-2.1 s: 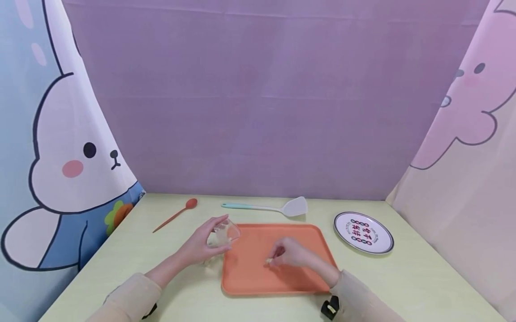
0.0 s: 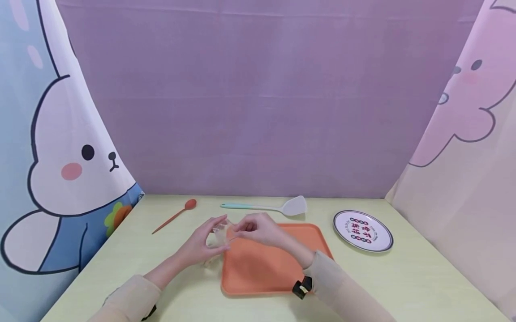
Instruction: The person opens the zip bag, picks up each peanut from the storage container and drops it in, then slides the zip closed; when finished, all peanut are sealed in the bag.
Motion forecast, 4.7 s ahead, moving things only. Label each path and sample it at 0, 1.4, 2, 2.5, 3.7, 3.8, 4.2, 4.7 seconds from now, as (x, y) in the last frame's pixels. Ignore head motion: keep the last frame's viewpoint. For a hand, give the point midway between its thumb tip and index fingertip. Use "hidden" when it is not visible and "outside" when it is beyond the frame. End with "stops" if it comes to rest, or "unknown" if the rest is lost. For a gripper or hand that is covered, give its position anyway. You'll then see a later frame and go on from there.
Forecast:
clear zip bag: (218, 244) (253, 225) (268, 233) (268, 233) (264, 233) (261, 231) (220, 228) (205, 249)
left hand: (226, 232) (235, 209) (258, 216) (261, 215) (248, 217) (244, 215) (207, 208) (193, 224)
right hand: (233, 234) (262, 199) (267, 212) (265, 215) (277, 216) (273, 213) (236, 210) (223, 223)

